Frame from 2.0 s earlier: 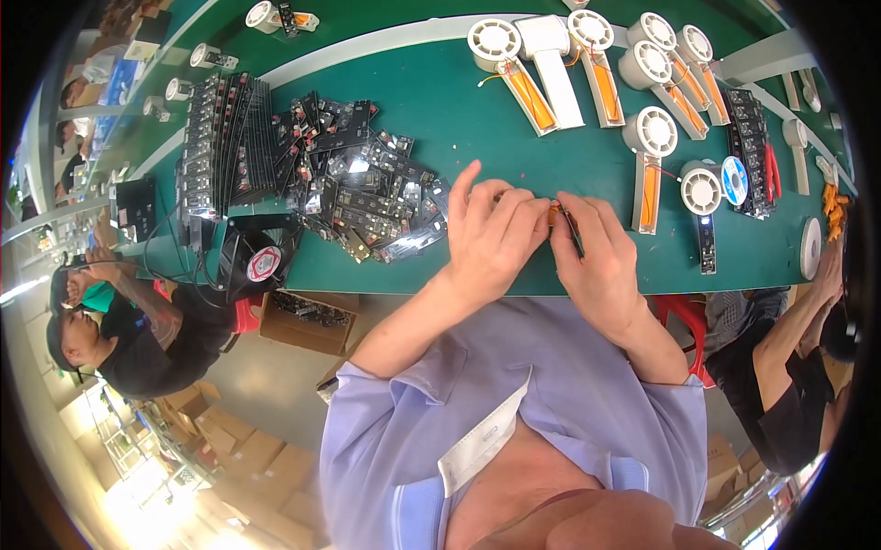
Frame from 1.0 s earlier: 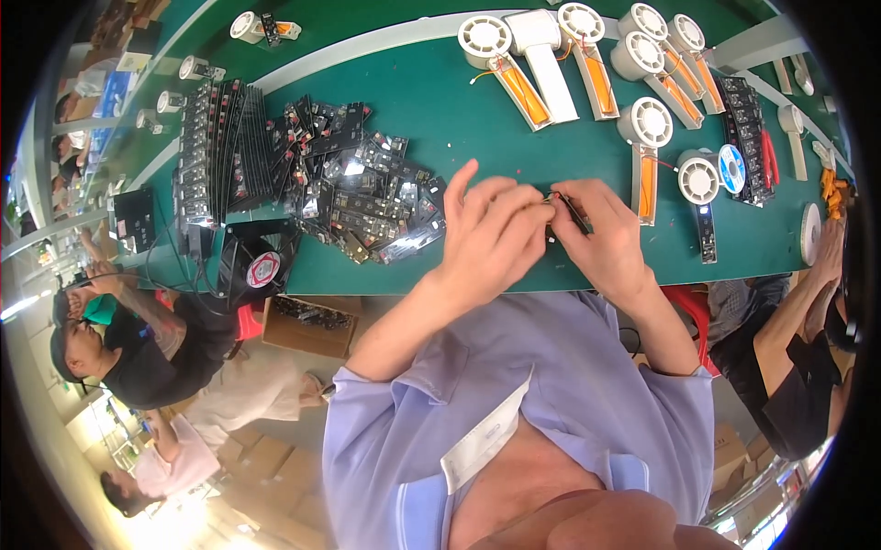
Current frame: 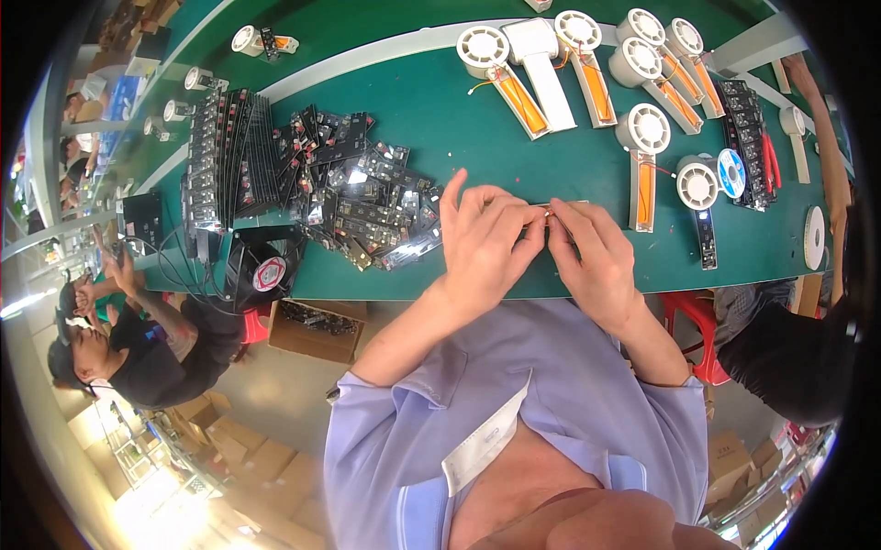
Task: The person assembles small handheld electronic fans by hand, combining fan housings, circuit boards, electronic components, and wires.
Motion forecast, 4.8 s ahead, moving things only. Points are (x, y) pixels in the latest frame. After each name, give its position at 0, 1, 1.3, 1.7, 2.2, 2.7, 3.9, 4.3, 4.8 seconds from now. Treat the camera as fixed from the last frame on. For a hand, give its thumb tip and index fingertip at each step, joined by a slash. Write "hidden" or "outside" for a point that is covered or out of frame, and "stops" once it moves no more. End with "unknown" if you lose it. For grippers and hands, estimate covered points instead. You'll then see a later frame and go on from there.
white handheld fan housing with orange battery: (538, 212) (529, 222) (506, 221) (499, 235) (292, 12) (264, 27) stops
white handheld fan housing with orange battery: hidden hidden outside outside outside outside (493, 217) (527, 202) (530, 206)
narrow black circuit board: (567, 227) (566, 219) (536, 224) (522, 236) (307, 6) (280, 24) stops
narrow black circuit board: hidden hidden hidden hidden hidden hidden (485, 181) (580, 216) (586, 221)
left hand: (533, 220)/(536, 213) (523, 226)/(522, 222) (513, 236)/(519, 199) (517, 239)/(522, 211) (457, 208)/(442, 183) (404, 180)/(394, 152) (466, 158)/(439, 127) (508, 231)/(529, 221) (536, 217)/(541, 204)
right hand: (554, 225)/(555, 201) (560, 231)/(561, 205) (533, 240)/(531, 219) (542, 238)/(528, 213) (340, 10)/(334, 0) outside (485, 193)/(484, 144) (569, 214)/(564, 190) (569, 213)/(566, 187)

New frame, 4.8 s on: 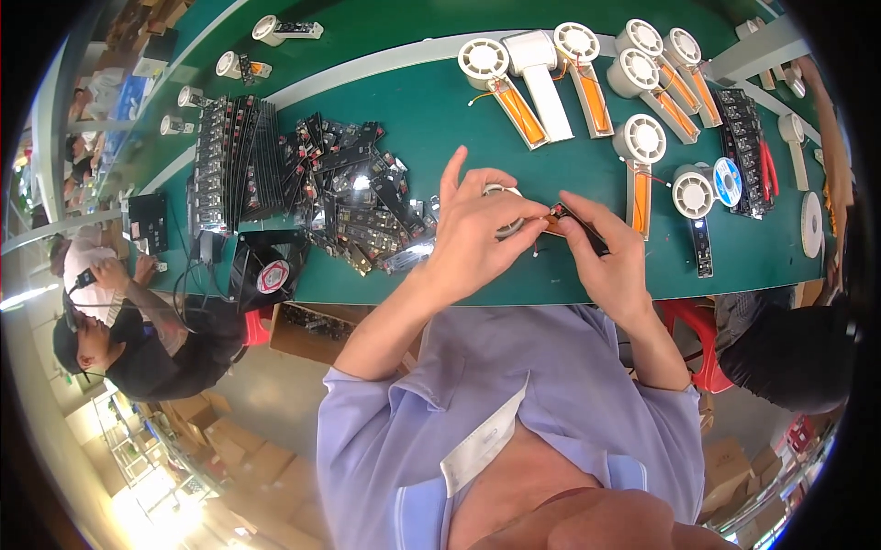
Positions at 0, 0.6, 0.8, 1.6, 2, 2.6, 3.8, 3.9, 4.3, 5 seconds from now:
white handheld fan housing with orange battery: (529, 214) (533, 219) (534, 219) (534, 215) (536, 214) (540, 213) (528, 214) (529, 216) (533, 217) (547, 206)
narrow black circuit board: (582, 230) (579, 231) (578, 230) (571, 230) (565, 222) (561, 215) (571, 232) stops
left hand: (534, 225)/(539, 213) (534, 223)/(541, 213) (535, 220)/(538, 209) (539, 221)/(538, 212) (537, 217)/(541, 209) (536, 216)/(543, 208) (523, 247)/(537, 238) (523, 251)/(536, 240) (530, 238)/(537, 227) (535, 216)/(539, 209)
right hand: (566, 222)/(564, 197) (560, 226)/(562, 198) (562, 221)/(565, 197) (557, 221)/(561, 198) (556, 221)/(560, 202) (554, 217)/(554, 200) (552, 237)/(552, 219) (551, 230)/(551, 209) (559, 233)/(557, 205) (557, 227)/(563, 204)

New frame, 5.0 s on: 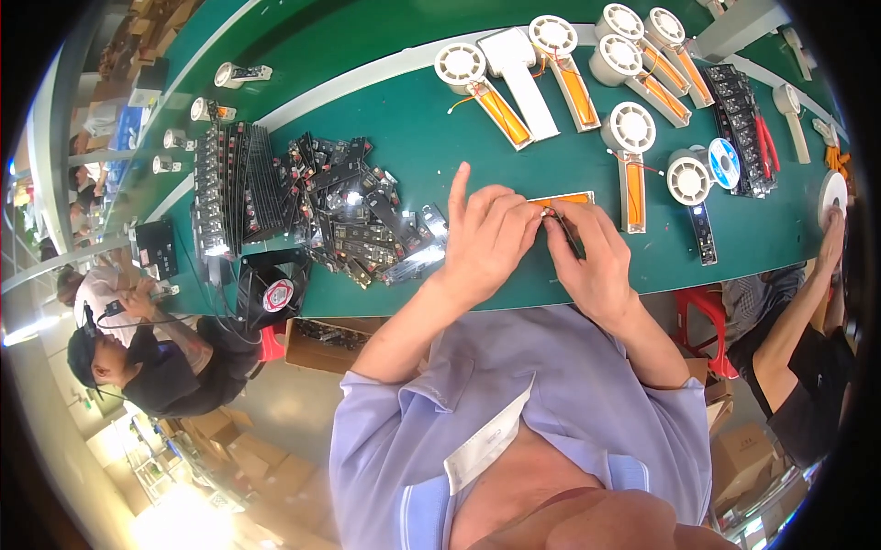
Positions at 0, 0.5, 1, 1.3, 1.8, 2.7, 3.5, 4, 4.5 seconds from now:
white handheld fan housing with orange battery: (540, 205) (540, 205) (540, 204) (540, 205) (543, 204) (538, 208) (525, 214) (513, 218) (501, 228)
narrow black circuit board: (570, 234) (562, 226) (562, 224) (561, 223) (561, 220) (557, 209) (547, 214) (541, 217) (540, 228)
right hand: (551, 226)/(554, 202) (554, 222)/(553, 197) (557, 223)/(557, 195) (557, 222)/(556, 194) (552, 222)/(552, 197) (570, 218)/(555, 186) (559, 224)/(543, 203) (543, 228)/(533, 206) (553, 236)/(550, 208)

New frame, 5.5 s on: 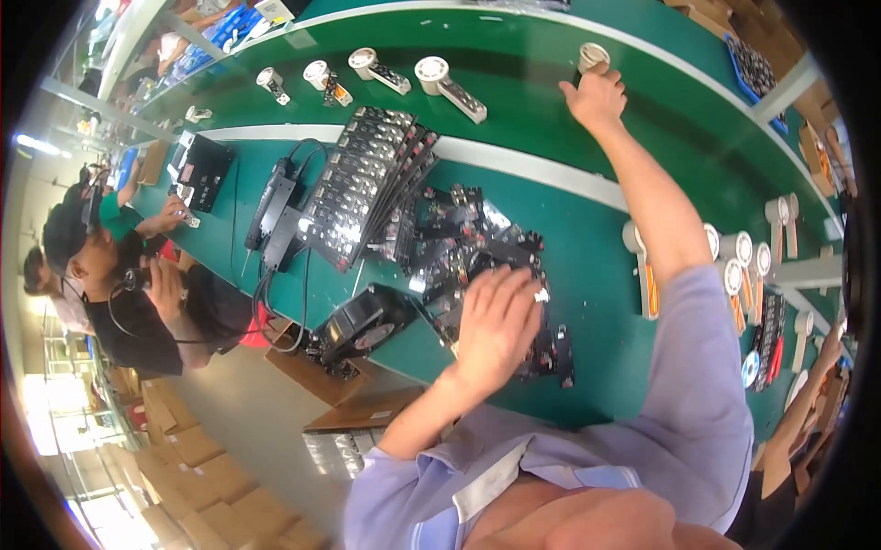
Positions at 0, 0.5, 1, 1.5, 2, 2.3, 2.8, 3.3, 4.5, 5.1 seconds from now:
white handheld fan housing with orange battery: (595, 69) (621, 285) (651, 363) (660, 371) (652, 366) (663, 375) (661, 380) (661, 376) stops
narrow black circuit board: hidden hidden (614, 341) (665, 369) (643, 409) (653, 401) (659, 385) (658, 389) (657, 386) (660, 379)
left hand: (533, 308)/(536, 283) (523, 259)/(525, 256) (611, 328)/(612, 299) (599, 374)/(627, 372) (606, 375)/(626, 376) (620, 377)/(637, 375) (640, 372)/(646, 366) (637, 373)/(643, 369) (645, 365)/(651, 360) (640, 368)/(642, 362)
right hand: (569, 77)/(598, 67) (625, 319)/(635, 282) (648, 374)/(668, 350) (662, 372)/(665, 356) (642, 414)/(650, 410) (649, 409)/(659, 394) (650, 383)/(661, 365) (651, 381)/(664, 369) (647, 378)/(658, 368) (654, 365)/(666, 355)

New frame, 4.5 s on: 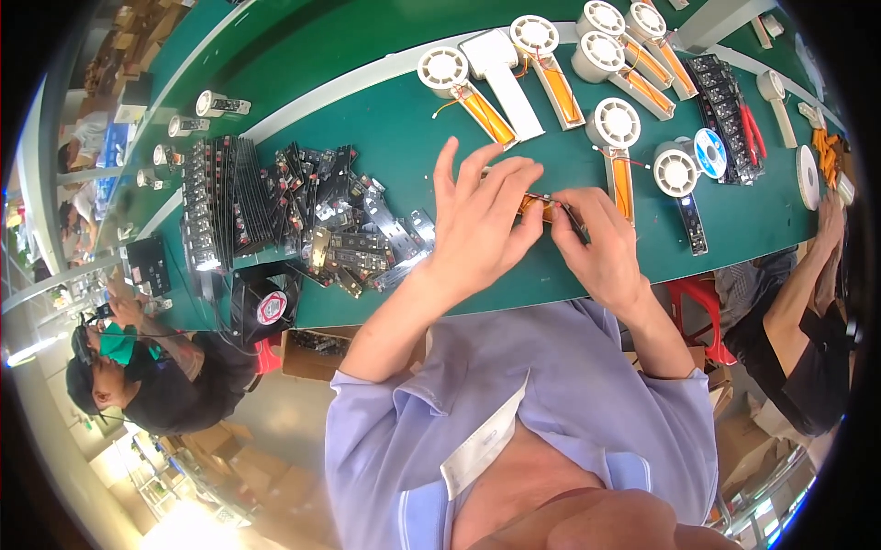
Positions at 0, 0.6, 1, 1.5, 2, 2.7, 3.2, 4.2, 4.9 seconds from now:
narrow black circuit board: (573, 220) (575, 210) (577, 221) (573, 222) (564, 215) (560, 209) (564, 184) (540, 184) (535, 202)
left hand: (535, 203)/(536, 193) (535, 209)/(535, 201) (534, 208)/(536, 202) (538, 211)/(537, 205) (536, 207)/(537, 201) (538, 208)/(540, 203) (527, 208)/(531, 197) (525, 195)/(519, 176) (519, 216)/(521, 184)
right hand: (554, 215)/(557, 198) (557, 198)/(562, 178) (559, 208)/(561, 183) (561, 212)/(559, 186) (558, 217)/(556, 186) (557, 211)/(558, 187) (562, 205)/(554, 178) (556, 197)/(542, 177) (544, 215)/(537, 196)

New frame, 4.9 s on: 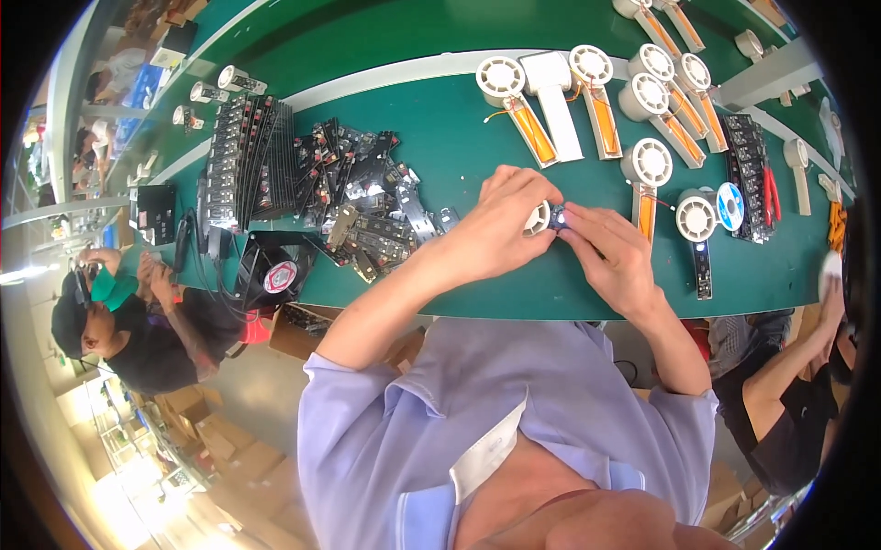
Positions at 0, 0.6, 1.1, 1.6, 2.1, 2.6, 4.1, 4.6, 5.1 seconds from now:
white handheld fan housing with orange battery: (548, 217) (552, 224) (519, 200) (317, 30) (307, 45) stops
white handheld fan housing with orange battery: (516, 104) (516, 104) (516, 104) (516, 104) (505, 96) (554, 212) (567, 232) (569, 235) (581, 238)
narrow black circuit board: (567, 221) (566, 229) (570, 220) (338, 31) (324, 48) stops
narrow black circuit board: hidden hidden hidden hidden hidden (486, 209) (603, 237) (608, 254) (611, 268)
left hand: (546, 233)/(554, 203) (547, 238)/(559, 212) (505, 201)/(502, 171) (451, 221)/(447, 200) (456, 263)/(475, 242) (475, 217)/(478, 204) (567, 249)/(573, 239) (554, 240)/(565, 233) (567, 255)/(578, 248)
right hand: (569, 236)/(568, 217) (569, 245)/(570, 222) (572, 218)/(568, 189) (342, 39)/(340, 33) (505, 112)/(505, 78) (556, 230)/(534, 195) (591, 238)/(591, 216) (593, 248)/(597, 231) (598, 255)/(604, 235)

